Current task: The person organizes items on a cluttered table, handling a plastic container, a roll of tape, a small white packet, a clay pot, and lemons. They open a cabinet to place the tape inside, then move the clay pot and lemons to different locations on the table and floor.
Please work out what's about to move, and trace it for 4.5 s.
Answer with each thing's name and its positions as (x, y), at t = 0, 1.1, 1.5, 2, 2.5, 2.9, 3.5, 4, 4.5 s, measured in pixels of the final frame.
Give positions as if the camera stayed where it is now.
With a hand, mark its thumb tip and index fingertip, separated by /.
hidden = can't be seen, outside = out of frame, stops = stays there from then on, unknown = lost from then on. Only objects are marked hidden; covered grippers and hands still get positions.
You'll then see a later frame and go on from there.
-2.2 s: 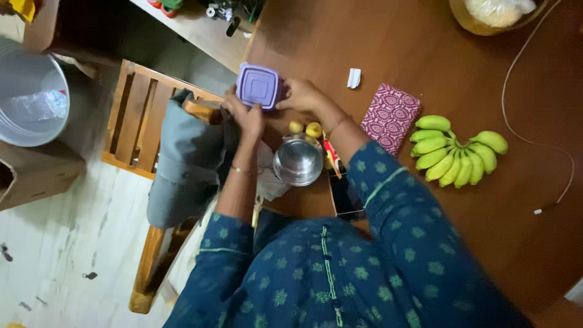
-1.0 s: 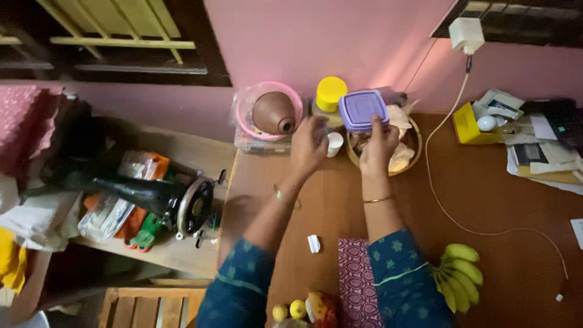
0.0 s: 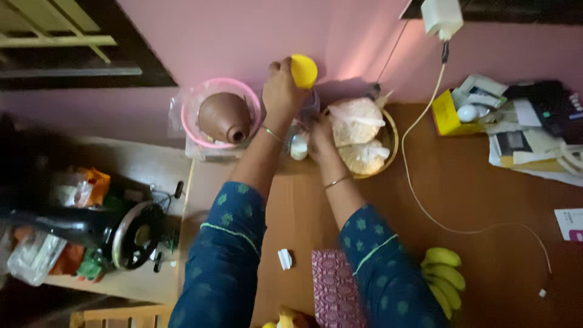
round steel bowl: hidden outside outside outside (203, 301) (202, 312) stops
red and yellow snack packet: (293, 319) (293, 319) (294, 323) (299, 299) (293, 310) stops
bright yellow lemon: (285, 323) (285, 323) (285, 323) (285, 323) (285, 323) (270, 326) outside outside outside
small pale yellow lemon: (269, 325) (269, 325) (269, 325) (269, 325) (269, 325) outside outside outside outside
left hand: (309, 83)/(290, 59) outside outside outside (199, 325)/(184, 318) outside/(229, 325) outside outside outside
right hand: (306, 116)/(304, 109) outside outside/(297, 326) (312, 306)/(321, 295) outside outside/(269, 325) outside outside outside

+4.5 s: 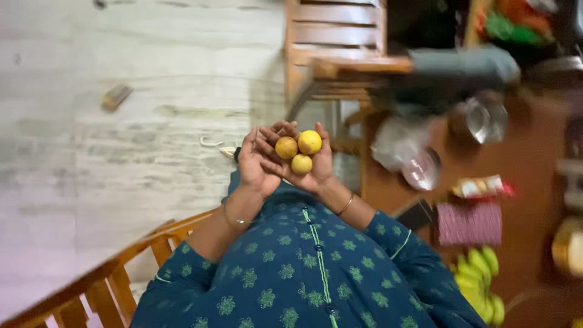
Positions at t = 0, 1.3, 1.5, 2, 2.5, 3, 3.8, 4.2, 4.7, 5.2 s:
bright yellow lemon: (310, 142) outside outside outside outside outside outside outside outside outside
small pale yellow lemon: (302, 165) outside outside outside outside outside outside outside outside outside
brownish yellow lemon: (286, 148) outside outside outside outside outside outside outside outside outside
left hand: (251, 127)/(283, 123) outside outside outside outside outside outside outside outside outside
right hand: (321, 122)/(284, 121) outside outside outside outside outside outside outside outside outside

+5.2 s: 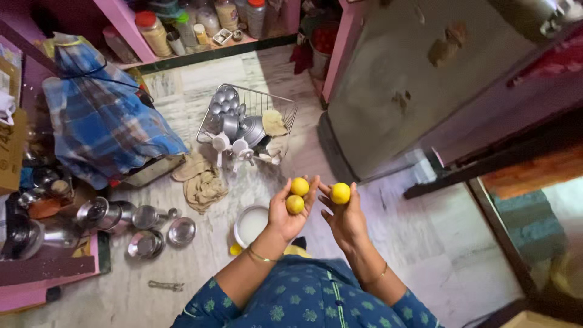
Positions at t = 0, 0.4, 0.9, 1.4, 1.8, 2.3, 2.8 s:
bright yellow lemon: (340, 193) (345, 97) (322, 28) (307, 6) (319, 42) (328, 26) (328, 26)
small pale yellow lemon: (300, 187) (315, 103) (317, 41) (305, 16) (317, 49) (325, 31) hidden
brownish yellow lemon: (294, 204) (320, 114) (312, 26) (300, 5) (313, 40) (316, 28) (316, 28)
left hand: (288, 183)/(304, 180) (306, 99)/(318, 93) (312, 23)/(307, 19) (296, 1)/(301, 2) (304, 35)/(311, 42) (311, 38)/(320, 36) (290, 4)/outside
right hand: (356, 189)/(328, 189) (358, 88)/(333, 92) (333, 20)/(312, 24) (314, 1)/(304, 2) (321, 44)/(320, 43) (328, 40)/(324, 36) (329, 3)/(321, 1)

